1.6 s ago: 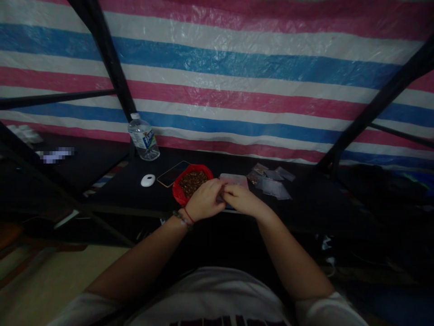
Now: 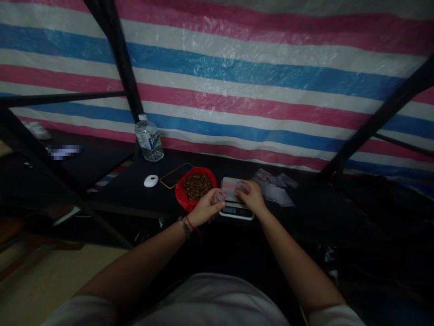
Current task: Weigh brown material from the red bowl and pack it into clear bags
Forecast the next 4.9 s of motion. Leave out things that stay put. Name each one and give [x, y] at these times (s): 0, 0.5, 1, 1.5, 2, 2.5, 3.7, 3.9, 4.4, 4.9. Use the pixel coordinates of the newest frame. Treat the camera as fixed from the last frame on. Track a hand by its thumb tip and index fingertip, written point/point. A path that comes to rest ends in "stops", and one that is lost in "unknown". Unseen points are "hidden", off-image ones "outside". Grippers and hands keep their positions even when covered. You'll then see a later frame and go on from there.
small clear plastic cup: [240, 188] [234, 192] [231, 197] [232, 195] [243, 189] hidden hidden hidden hidden hidden
clear zip bag: [218, 197] [219, 199] [222, 201] [218, 200] [219, 207] [222, 210] [234, 202] [232, 200] [228, 207] [227, 211]
left hand: [225, 203]/[224, 195] [226, 208]/[223, 194] [229, 213]/[227, 198] [225, 204]/[224, 196] [224, 205]/[229, 198] [220, 200]/[231, 205] [230, 192]/[229, 193] [228, 186]/[227, 186] [223, 198]/[223, 198] [225, 202]/[224, 203]
right hand: [238, 191]/[240, 183] [235, 197]/[236, 184] [231, 204]/[228, 191] [235, 202]/[229, 189] [240, 191]/[242, 179] [230, 205]/[230, 205] [237, 192]/[236, 197] [239, 191]/[237, 193] [229, 199]/[229, 200] [226, 203]/[225, 204]

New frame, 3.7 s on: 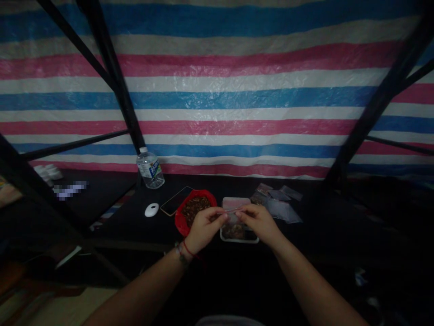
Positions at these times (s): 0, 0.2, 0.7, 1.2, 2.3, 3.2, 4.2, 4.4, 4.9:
clear zip bag: [233, 225] [230, 223] [229, 230] [228, 235] [229, 235] [230, 228] [228, 234] [228, 235] [230, 232]
left hand: [228, 216]/[228, 216] [225, 209]/[225, 208] [222, 222]/[222, 222] [224, 227]/[224, 227] [224, 227]/[224, 228] [220, 222]/[220, 224] [222, 227]/[223, 230] stops
right hand: [235, 214]/[235, 220] [237, 213]/[236, 216] [228, 222]/[229, 223] [226, 227]/[226, 229] [227, 228]/[226, 230] [231, 220]/[233, 222] [226, 229]/[224, 230] [226, 229]/[225, 230] [229, 225]/[229, 228]

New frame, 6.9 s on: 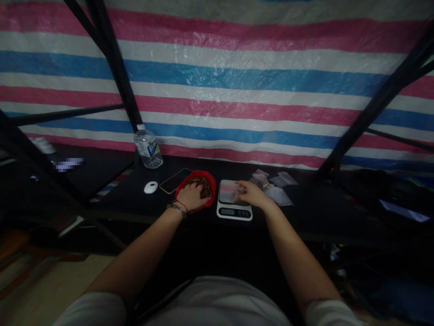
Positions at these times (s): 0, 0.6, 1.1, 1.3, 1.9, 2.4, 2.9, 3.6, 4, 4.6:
small clear plastic cup: [239, 192] [211, 190] [207, 193] [209, 193] [204, 194] [204, 191] [202, 187] stops
left hand: [211, 199]/[203, 188] [203, 202]/[197, 196] [202, 202]/[197, 199] [201, 202]/[198, 199] [198, 201]/[201, 196] [197, 195]/[201, 188] [194, 190]/[200, 181] [193, 190]/[201, 180] [191, 190]/[198, 180] [195, 190]/[198, 178]
right hand: [237, 196]/[235, 183] [214, 194]/[210, 189] [211, 193]/[207, 194] [211, 196]/[207, 196] [207, 198]/[202, 196] [204, 198]/[200, 193] [202, 194]/[198, 183] [197, 196]/[194, 187] [200, 193]/[197, 183] [200, 193]/[198, 183]

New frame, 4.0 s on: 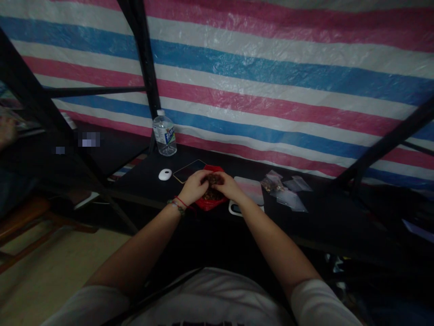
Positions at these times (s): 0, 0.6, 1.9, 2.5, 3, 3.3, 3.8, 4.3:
left hand: [206, 182]/[214, 174] [210, 183]/[214, 171] [209, 182]/[208, 173] [214, 187]/[214, 183] [214, 187]/[215, 181] [214, 187]/[215, 179] stops
right hand: [214, 186]/[212, 176] [214, 186]/[213, 176] [219, 184]/[213, 184] [212, 181]/[208, 180] [214, 176]/[211, 177] [220, 174]/[215, 174] [220, 181]/[214, 178] [221, 181]/[216, 175]

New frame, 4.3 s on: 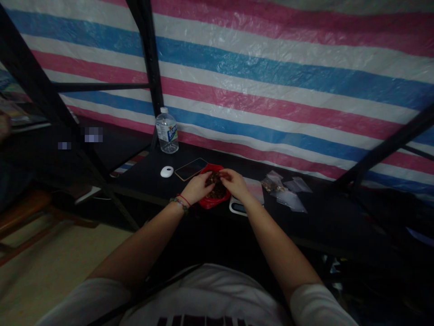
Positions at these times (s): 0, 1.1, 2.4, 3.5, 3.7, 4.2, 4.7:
small clear plastic cup: [223, 177] [252, 187] stops
left hand: [214, 185]/[216, 174] [216, 186]/[215, 170] [220, 195]/[216, 182] [239, 201]/[235, 204] [240, 204]/[235, 207] [234, 208]/[231, 211] [237, 212]/[233, 215]
right hand: [222, 180]/[218, 173] [250, 191]/[254, 173] unknown

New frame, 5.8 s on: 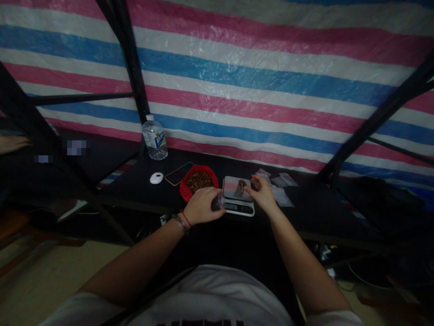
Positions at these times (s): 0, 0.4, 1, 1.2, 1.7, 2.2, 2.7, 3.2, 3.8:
small clear plastic cup: [241, 187] [242, 186] [229, 192] [226, 190] [215, 180] [207, 178] [204, 172] [226, 174] [239, 187]
clear zip bag: [218, 202] [218, 202] [217, 196] [215, 193] [206, 186] [202, 184] [200, 179] [194, 184] [201, 188]
left hand: [224, 211]/[225, 194] [224, 210]/[224, 193] [223, 205]/[221, 186] [221, 202]/[218, 183] [212, 192]/[209, 176] [208, 190]/[205, 174] [207, 183]/[202, 171] [191, 170]/[200, 169] [195, 172]/[209, 175]
right hand: [245, 187]/[250, 177] [239, 188]/[241, 184] [226, 200]/[229, 189] [223, 198]/[224, 188] [213, 188]/[211, 178] [208, 185]/[205, 177] [207, 178]/[200, 164] [227, 181]/[225, 167] [241, 184]/[245, 169]

